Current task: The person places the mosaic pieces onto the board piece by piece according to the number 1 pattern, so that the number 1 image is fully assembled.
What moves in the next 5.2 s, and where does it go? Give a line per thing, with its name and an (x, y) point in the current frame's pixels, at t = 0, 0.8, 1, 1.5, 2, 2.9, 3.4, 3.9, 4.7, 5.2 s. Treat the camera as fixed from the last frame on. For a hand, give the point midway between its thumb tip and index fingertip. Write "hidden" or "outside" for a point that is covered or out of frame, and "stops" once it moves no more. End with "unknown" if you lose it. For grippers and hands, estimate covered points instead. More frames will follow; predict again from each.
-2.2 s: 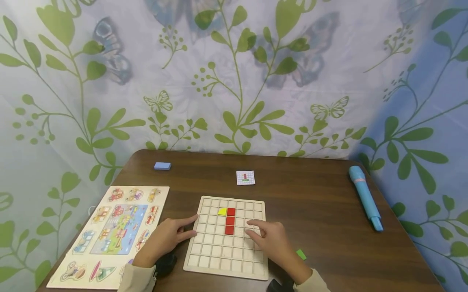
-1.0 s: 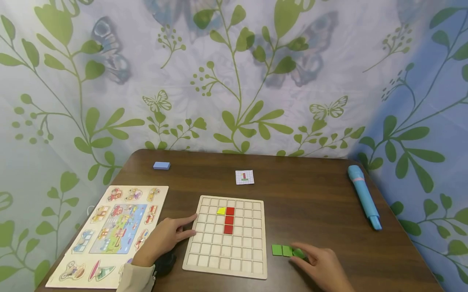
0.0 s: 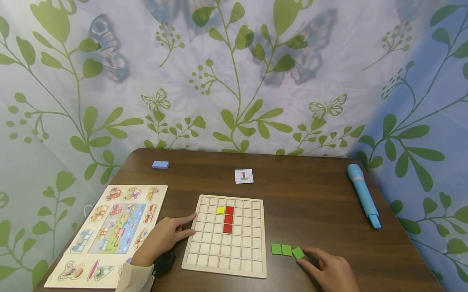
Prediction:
green square mosaic tile: (298, 253) (298, 252) (298, 251) (298, 248) (293, 248) (268, 237) (253, 236) (236, 234) (226, 236) (226, 238)
right hand: (305, 258) (304, 258) (305, 257) (305, 253) (299, 252) (274, 240) (258, 240) (240, 237) (230, 238) (231, 240)

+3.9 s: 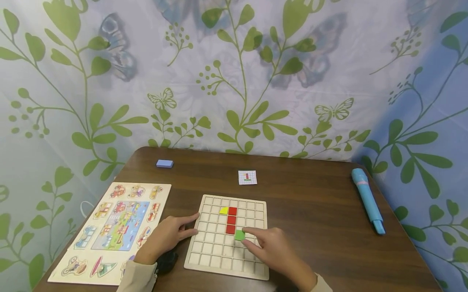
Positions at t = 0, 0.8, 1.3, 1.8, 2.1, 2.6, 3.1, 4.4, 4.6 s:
green square mosaic tile: (240, 235) (229, 237) (229, 239) (229, 238) (226, 238) (219, 238) stops
right hand: (244, 239) (234, 239) (234, 241) (232, 241) (230, 240) (223, 240) (223, 240) (225, 241) (231, 242)

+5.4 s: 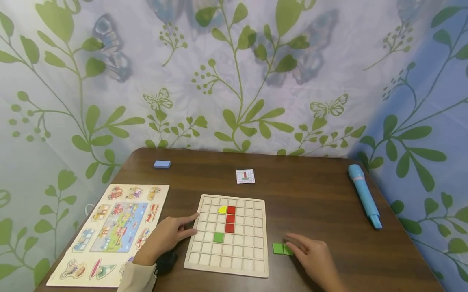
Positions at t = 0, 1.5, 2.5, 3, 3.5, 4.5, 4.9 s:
green square mosaic tile: (288, 250) (288, 250) (283, 242) (269, 237) (256, 236) (236, 240) (230, 239)
right hand: (288, 241) (295, 254) (289, 246) (274, 242) (262, 241) (241, 244) (235, 243)

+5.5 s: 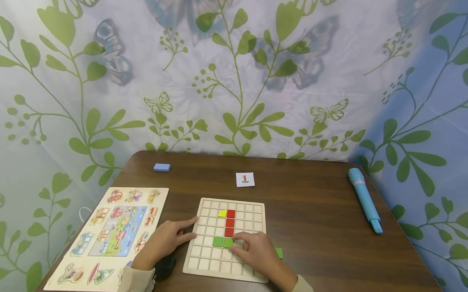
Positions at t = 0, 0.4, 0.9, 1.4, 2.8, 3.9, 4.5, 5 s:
right hand: (233, 246) (233, 246) (233, 245) (238, 245) (287, 252) (286, 256) stops

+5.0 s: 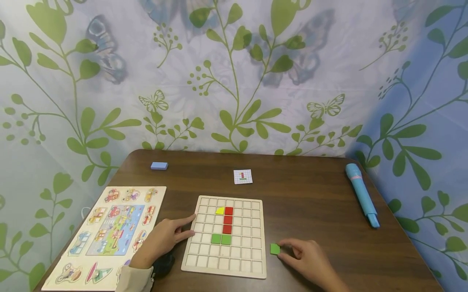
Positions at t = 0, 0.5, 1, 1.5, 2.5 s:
green square mosaic tile: (275, 248) (271, 245) (267, 243) (259, 245) (239, 240)
right hand: (281, 252) (278, 248) (274, 247) (265, 248) (244, 243)

